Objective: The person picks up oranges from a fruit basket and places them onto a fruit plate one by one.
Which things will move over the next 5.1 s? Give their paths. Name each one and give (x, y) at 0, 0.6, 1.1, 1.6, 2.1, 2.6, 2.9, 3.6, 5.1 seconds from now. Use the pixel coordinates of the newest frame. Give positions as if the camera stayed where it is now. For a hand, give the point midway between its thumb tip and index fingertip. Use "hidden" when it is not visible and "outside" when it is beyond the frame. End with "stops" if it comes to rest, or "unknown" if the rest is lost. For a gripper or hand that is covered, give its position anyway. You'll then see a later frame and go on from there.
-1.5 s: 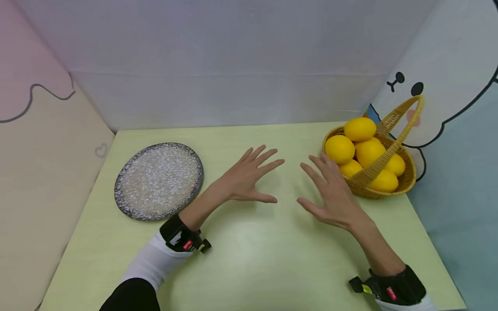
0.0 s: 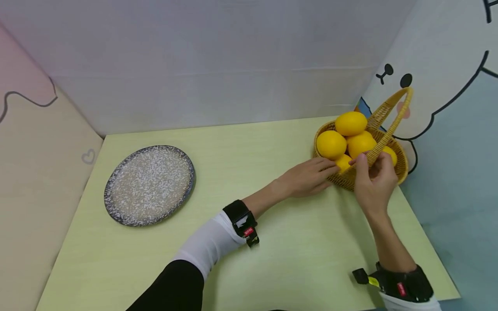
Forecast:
wicker fruit basket with handle: (361, 158) (357, 158) (339, 155) (310, 153) (287, 154) (280, 155) stops
yellow-orange citrus fruit: (331, 144) (326, 145) (311, 150) (289, 159) (276, 169) (273, 170) stops
yellow-orange citrus fruit: (351, 124) (346, 124) (322, 124) (287, 128) (260, 138) (252, 141) stops
yellow-orange citrus fruit: (362, 147) (357, 147) (340, 146) (311, 144) (288, 146) (282, 146) stops
left hand: (334, 178) (328, 172) (320, 176) (305, 180) (295, 187) (294, 186) (297, 191) (282, 182) (278, 174)
right hand: (361, 155) (353, 154) (344, 157) (327, 159) (316, 156) stops

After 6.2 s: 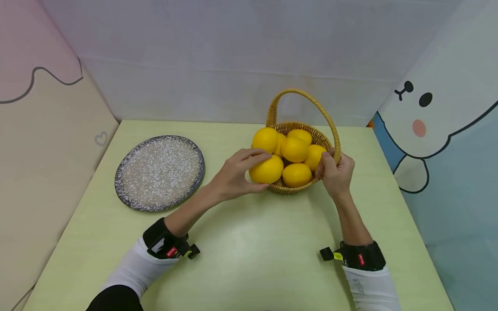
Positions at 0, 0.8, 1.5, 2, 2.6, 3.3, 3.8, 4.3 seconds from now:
yellow-orange citrus fruit: (266, 169) (192, 140) (164, 134) (162, 136) (165, 139) (168, 140) (172, 142) (172, 142)
left hand: (268, 172) (196, 142) (165, 131) (163, 133) (165, 135) (164, 132) (167, 132) (184, 127)

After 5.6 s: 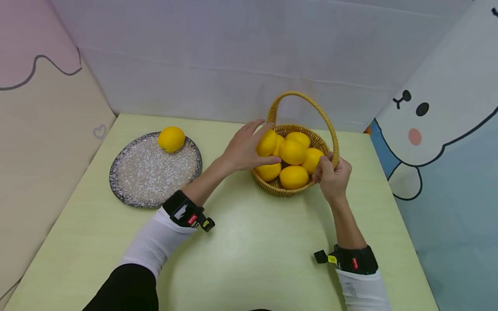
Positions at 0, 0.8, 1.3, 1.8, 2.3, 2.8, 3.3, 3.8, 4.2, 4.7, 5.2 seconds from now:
yellow-orange citrus fruit: (265, 143) (268, 143) (268, 143) (268, 141) (267, 135) (264, 133) (234, 130) (191, 124) (151, 122) (139, 128) (145, 134)
left hand: (276, 142) (274, 144) (274, 143) (274, 141) (275, 136) (271, 134) (242, 129) (198, 122) (156, 117) (142, 120) (146, 125)

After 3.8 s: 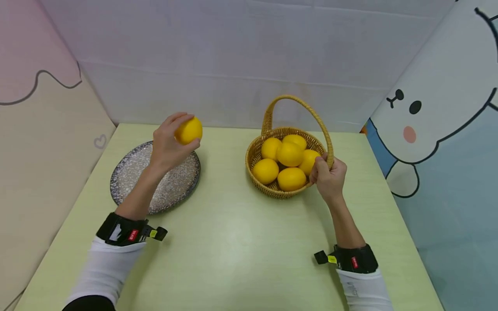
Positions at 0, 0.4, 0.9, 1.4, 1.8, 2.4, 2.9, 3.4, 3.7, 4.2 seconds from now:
yellow-orange citrus fruit: (188, 130) (149, 129) (138, 135) (144, 141) (147, 144) stops
left hand: (195, 128) (155, 124) (141, 128) (145, 133) (149, 135) (152, 137) (149, 132) (151, 127) (161, 125) (208, 127)

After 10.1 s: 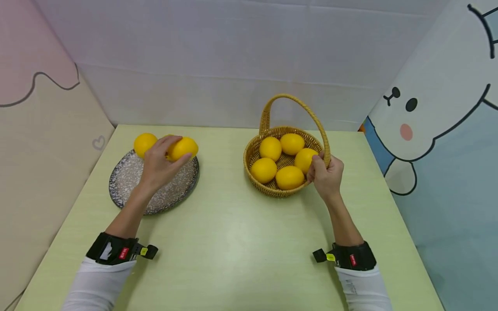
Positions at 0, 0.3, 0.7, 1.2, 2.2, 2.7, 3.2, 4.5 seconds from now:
yellow-orange citrus fruit: (183, 149) (182, 154) (183, 157) stops
left hand: (186, 147) (185, 152) (187, 157) (188, 161) (190, 160) (197, 158) (205, 159) (276, 166)

